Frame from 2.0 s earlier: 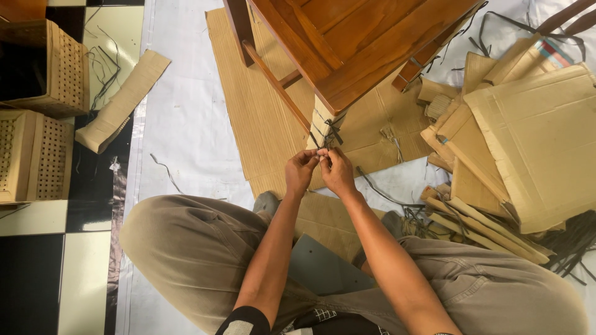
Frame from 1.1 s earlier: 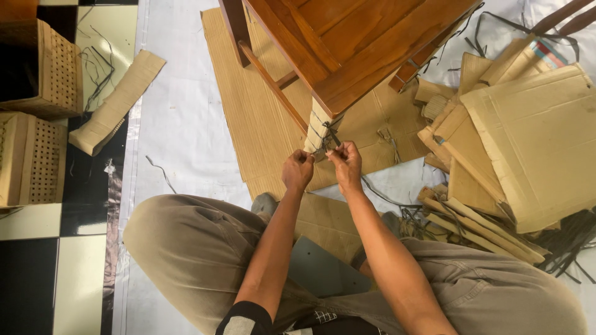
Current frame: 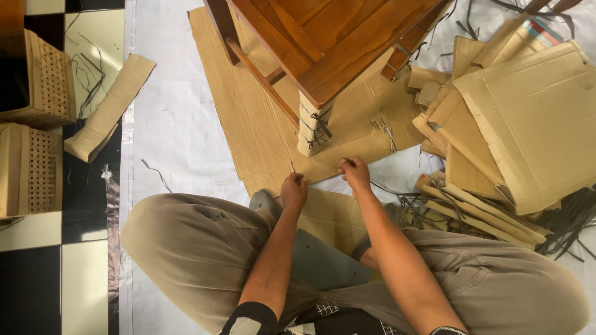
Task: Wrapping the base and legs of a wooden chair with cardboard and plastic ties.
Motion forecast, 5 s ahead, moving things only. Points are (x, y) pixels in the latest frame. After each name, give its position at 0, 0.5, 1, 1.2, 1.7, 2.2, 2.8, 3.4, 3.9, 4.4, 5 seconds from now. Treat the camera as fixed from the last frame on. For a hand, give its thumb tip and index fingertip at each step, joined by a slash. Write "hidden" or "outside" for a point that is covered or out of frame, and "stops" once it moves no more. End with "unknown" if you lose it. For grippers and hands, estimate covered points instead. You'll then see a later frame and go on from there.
black plastic tie: hidden hidden hidden (378, 201) (358, 193) (342, 183) (310, 171) (295, 166) (352, 168) (322, 168) (310, 172)
left hand: (304, 181)/(302, 178) (316, 187)/(317, 184) (324, 195)/(325, 194) (324, 198)/(325, 197) (334, 194)/(334, 193) (342, 179)/(341, 178) (285, 161)/(284, 161) (304, 166)/(303, 167) (284, 148)/(285, 145) (289, 143)/(297, 138) (291, 155)/(297, 142)
right hand: (340, 160)/(342, 159) (332, 195)/(331, 193) (353, 196)/(352, 196) (372, 205)/(375, 205) (350, 196)/(352, 192) (342, 187)/(342, 186) (349, 182)/(350, 184) (306, 173)/(305, 168) (364, 160)/(366, 167) (312, 141)/(311, 144) (308, 144)/(308, 145)

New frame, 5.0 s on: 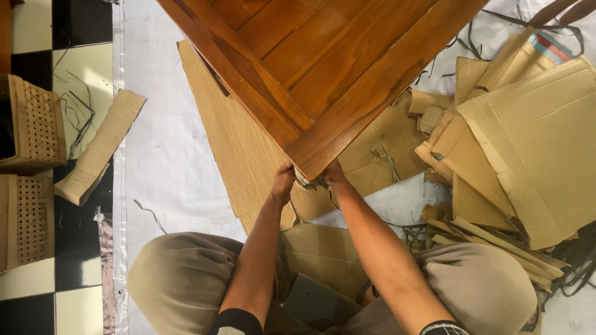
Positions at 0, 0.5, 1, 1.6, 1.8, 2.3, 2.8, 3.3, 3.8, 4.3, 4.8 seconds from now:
black plastic tie: (317, 186) (307, 177) (314, 182) (313, 188) (310, 190) (311, 187) stops
left hand: (296, 170)/(302, 157) (290, 176)/(289, 171) (300, 180)/(298, 179) (306, 181)/(307, 183) (309, 183)/(309, 184) (313, 188)/(310, 188) (313, 192)/(312, 187) (307, 186)/(306, 185) (303, 180)/(304, 182) (298, 179)/(307, 181) (306, 189)/(308, 179)
right hand: (313, 159)/(313, 160) (326, 163)/(325, 165) (323, 184)/(323, 185) (314, 195)/(315, 193) (311, 198)/(310, 197) (318, 197)/(318, 192) (308, 182)/(308, 178) (316, 188)/(309, 181) stops

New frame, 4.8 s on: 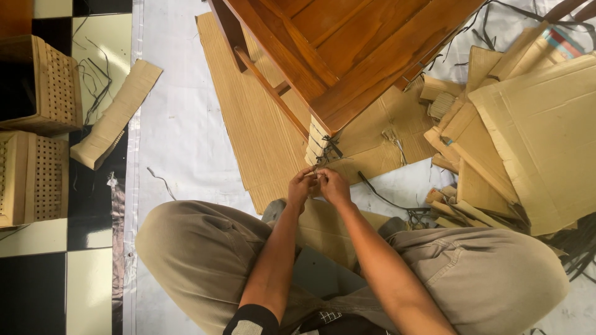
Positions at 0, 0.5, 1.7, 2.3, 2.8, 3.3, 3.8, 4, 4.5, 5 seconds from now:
left hand: (311, 179)/(314, 168) (313, 182)/(312, 178) (303, 175)/(304, 174) (318, 179)/(318, 176) (319, 182)/(321, 178) (311, 180)/(315, 176) (315, 167)/(315, 169) (316, 165)/(315, 168) (313, 165)/(313, 167) (315, 171)/(312, 169)
right hand: (320, 177)/(316, 174) (321, 181)/(317, 175) (333, 174)/(335, 175) (316, 188)/(316, 185) (317, 173)/(319, 169) stops

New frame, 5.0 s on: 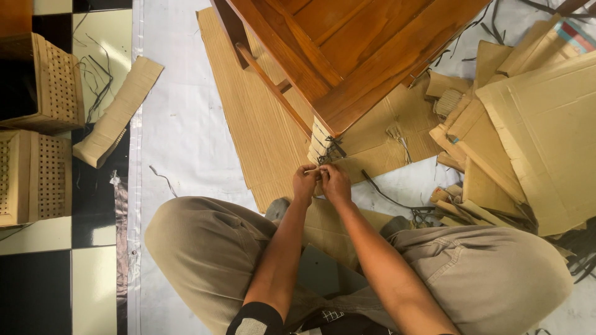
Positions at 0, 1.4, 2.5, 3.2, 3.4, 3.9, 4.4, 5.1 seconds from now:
wooden chair: (346, 48) (346, 48) (346, 48) (343, 25) (346, 18) outside outside (290, 11)
black plastic tie: (319, 168) (321, 164) (377, 146) stops
left hand: (318, 171)/(315, 168) (314, 171)/(313, 169) (297, 145)/(296, 139) (240, 15)/(252, 21) (246, 3)/(253, 5) outside outside (300, 57)/(285, 66)
right hand: (323, 173)/(319, 169) (327, 161)/(336, 158) (369, 120)/(364, 116) (353, 87)/(366, 64) (352, 90)/(366, 67) (354, 51)/(364, 29) (386, 17)/outside (428, 39)/(422, 26)

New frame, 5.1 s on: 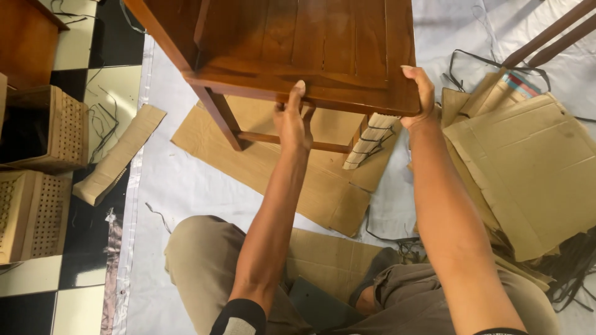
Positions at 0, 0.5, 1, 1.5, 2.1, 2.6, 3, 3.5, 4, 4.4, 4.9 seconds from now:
wooden chair: (293, 51) (275, 76) (275, 81) stops
plain folded cardboard strip: (461, 191) (461, 191) (461, 191) (461, 191) outside (556, 284) (534, 274) (554, 275) (372, 195) (318, 224) (291, 215)
folded cardboard strip with red and blue print: hidden hidden hidden (477, 266) (477, 266) (465, 270) (462, 271) (468, 262) stops
left hand: (304, 83)/(289, 92) (328, 124)/(306, 134) (348, 152)/(333, 147) (391, 234)/(392, 232) (359, 234)/(358, 231) (352, 234)/(350, 230) (347, 232)/(346, 230) (350, 227)/(350, 225) (336, 187)/(338, 191) (325, 205)/(310, 186) (286, 193)/(278, 192)
right hand: (406, 73)/(400, 64) (426, 79)/(414, 73) (408, 136)/(405, 144) (372, 222)/(374, 219) (426, 242)/(444, 231) (421, 244)/(422, 243) (411, 239)/(427, 251) (422, 222)/(424, 229) (318, 237)/(320, 234) (316, 277)/(316, 271) (336, 246)/(337, 240)

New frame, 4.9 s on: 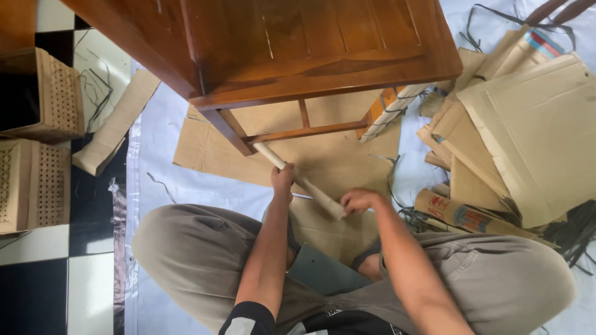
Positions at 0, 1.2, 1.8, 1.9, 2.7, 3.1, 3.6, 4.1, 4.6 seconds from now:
plain folded cardboard strip: (299, 181) (310, 134) (304, 126) stops
left hand: (292, 163)/(284, 163) (284, 136)/(285, 142) (307, 158)/(303, 161) (324, 170)/(319, 169) (351, 195)/(349, 192) (353, 197)/(347, 199) (364, 220)/(360, 219) (375, 238)/(372, 237) (378, 247)/(373, 244)
right hand: (343, 215)/(344, 209) (346, 151)/(354, 133) (340, 160)/(341, 142) (339, 168)/(341, 154) (360, 206)/(363, 200) (359, 203)/(356, 200) (375, 230)/(376, 228) (390, 273)/(393, 279) (411, 284)/(415, 281)

